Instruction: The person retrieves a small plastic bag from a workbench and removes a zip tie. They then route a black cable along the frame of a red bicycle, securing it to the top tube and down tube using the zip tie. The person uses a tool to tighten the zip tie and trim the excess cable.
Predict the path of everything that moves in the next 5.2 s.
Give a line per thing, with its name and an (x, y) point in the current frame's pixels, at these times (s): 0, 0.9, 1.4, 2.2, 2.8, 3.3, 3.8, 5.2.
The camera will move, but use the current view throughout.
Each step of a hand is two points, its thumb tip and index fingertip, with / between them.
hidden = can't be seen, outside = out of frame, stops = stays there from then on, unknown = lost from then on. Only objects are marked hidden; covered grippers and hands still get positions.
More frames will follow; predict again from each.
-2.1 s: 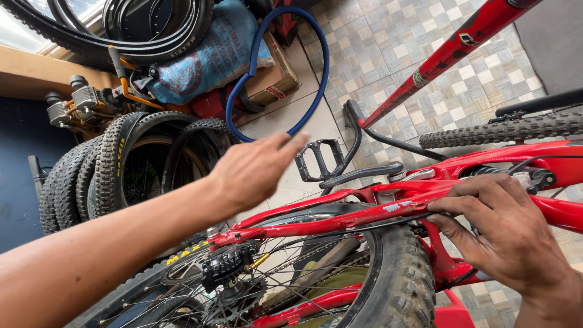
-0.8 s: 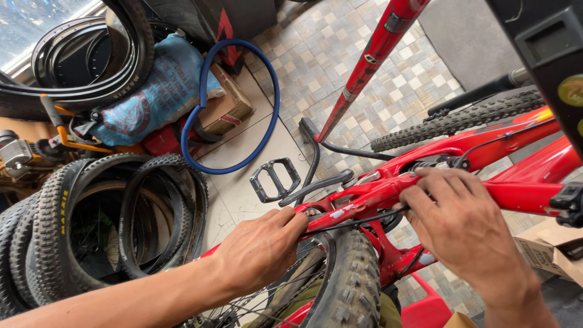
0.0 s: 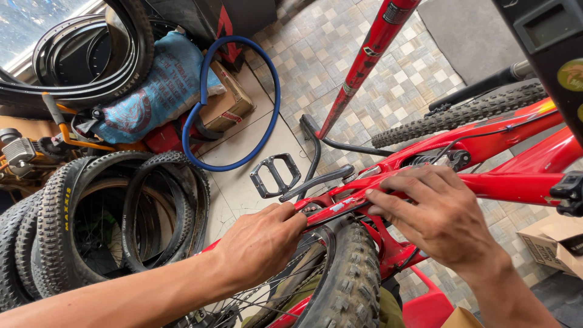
black brake cable: (355, 208) (372, 195) (381, 198) (385, 200) (383, 196) (386, 200) (389, 221) (389, 221)
left hand: (298, 239)/(292, 232) (288, 247)/(322, 213) (299, 250)/(324, 218) (290, 248)/(320, 216) (283, 245)/(312, 215) (289, 248)/(318, 219) (282, 273)/(312, 236) (280, 270)/(310, 237)
right hand: (384, 213)/(373, 191) (410, 236)/(414, 210) (476, 164)/(476, 143) (490, 146)/(472, 135) (489, 236)/(493, 213) (423, 191)/(424, 162) (497, 252)/(491, 229) (467, 186)/(475, 166)

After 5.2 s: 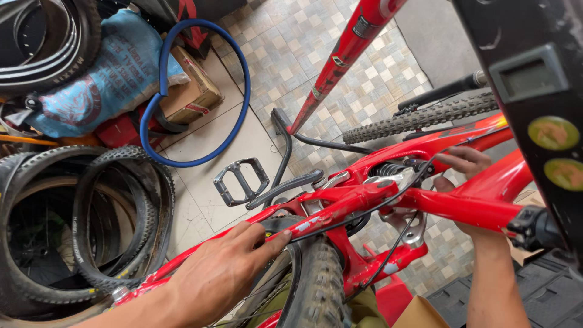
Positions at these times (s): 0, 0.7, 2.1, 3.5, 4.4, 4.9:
black brake cable: (363, 215) (347, 178) (354, 175) (347, 184) (334, 194) (328, 201)
left hand: (251, 270)/(282, 234) (271, 223)/(292, 198) (280, 223)/(293, 201) (287, 221)/(295, 204) (295, 220)/(291, 214) (296, 219)/(291, 216)
right hand: (437, 179)/(445, 159) (416, 150)/(414, 144) (446, 182)/(426, 137) (379, 177)/(388, 161) (367, 194)/(359, 178) (346, 201)/(349, 185)

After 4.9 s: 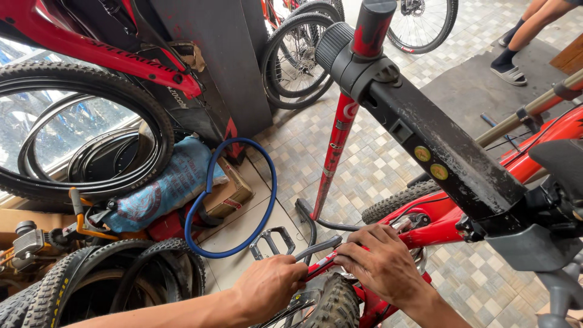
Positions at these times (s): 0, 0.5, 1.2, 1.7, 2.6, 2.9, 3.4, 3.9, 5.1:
black brake cable: (326, 266) (327, 267) (326, 268) (328, 268) (328, 266) (327, 266) (337, 273) hidden hidden
left hand: (302, 284)/(298, 282) (301, 287)/(300, 284) (298, 286)/(295, 282) (300, 286)/(296, 282) (301, 285)/(295, 281) (301, 284)/(296, 278) (360, 252)/(347, 237) outside unknown
right hand: (339, 264)/(339, 250) (345, 264)/(345, 250) (347, 264)/(344, 251) (350, 262)/(347, 248) (349, 264)/(347, 247) (349, 267)/(346, 246) (353, 259)/(346, 243) (357, 269)/(344, 240) (361, 244)/(366, 221)

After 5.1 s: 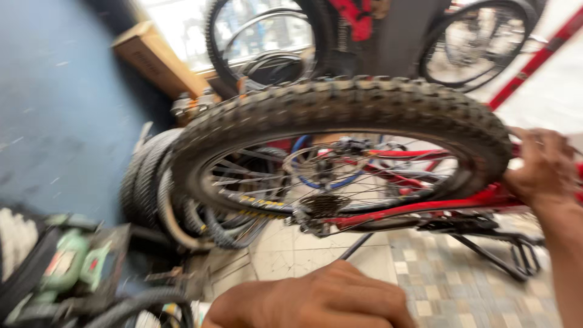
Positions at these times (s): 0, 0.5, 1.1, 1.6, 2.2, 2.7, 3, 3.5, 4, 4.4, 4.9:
right hand: (496, 161)/(516, 141) outside outside outside outside outside outside outside outside unknown

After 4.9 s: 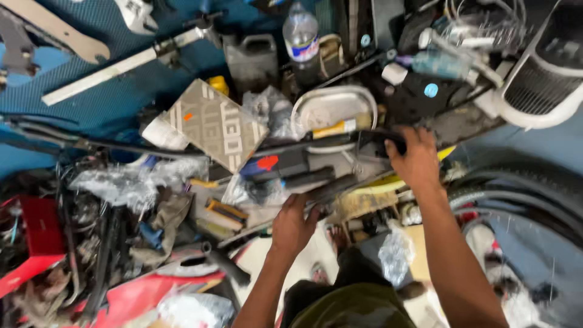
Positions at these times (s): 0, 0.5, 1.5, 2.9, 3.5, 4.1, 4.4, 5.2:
black smartphone with white charging cord: (381, 143) (382, 172) (551, 257) (508, 154) stops
metal tray with yellow brush: (334, 118) (334, 118) (334, 118) (421, 217) (481, 259) (481, 239) (536, 229) (536, 229)
dark grey and olive rag: hidden hidden hidden hidden (369, 189) (359, 182) (350, 165) (321, 155)
left hand: (317, 210)/(309, 200) (320, 193)/(316, 185) (352, 249)/(354, 237) (333, 235)/(335, 223) (327, 228)/(329, 219) (371, 188)/(354, 169) (344, 173)/(333, 155) (301, 169)/(285, 177)
right hand: (385, 149)/(396, 129) (389, 198)/(391, 155) (506, 265)/(540, 247) (403, 198)/(402, 196) (466, 247)/(460, 252) (462, 238)/(458, 236) (478, 224)/(478, 221) (386, 167)/(386, 160)

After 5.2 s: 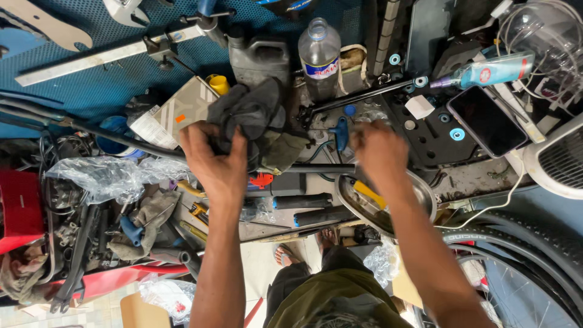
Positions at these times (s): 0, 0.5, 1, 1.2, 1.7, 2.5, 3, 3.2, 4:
dark grey and olive rag: (255, 118) (275, 94) (280, 98) (291, 93) (336, 103) (507, 71) hidden hidden hidden
black zip tie: hidden hidden (396, 162) (395, 168) (360, 135) (286, 193) (248, 224) (187, 299) outside
left hand: (239, 130)/(218, 135) (266, 107)/(244, 106) (273, 111)/(255, 106) (287, 110)/(269, 99) (329, 128)/(349, 135) (260, 149)/(277, 153) (214, 211)/(232, 199) (153, 306)/(168, 286) outside
right hand: (352, 141)/(355, 134) (408, 121)/(408, 115) (453, 115)/(446, 113) (453, 123)/(445, 123) (392, 117)/(389, 110) (525, 57)/(550, 57) (255, 245)/(244, 221) (185, 285)/(182, 281) outside

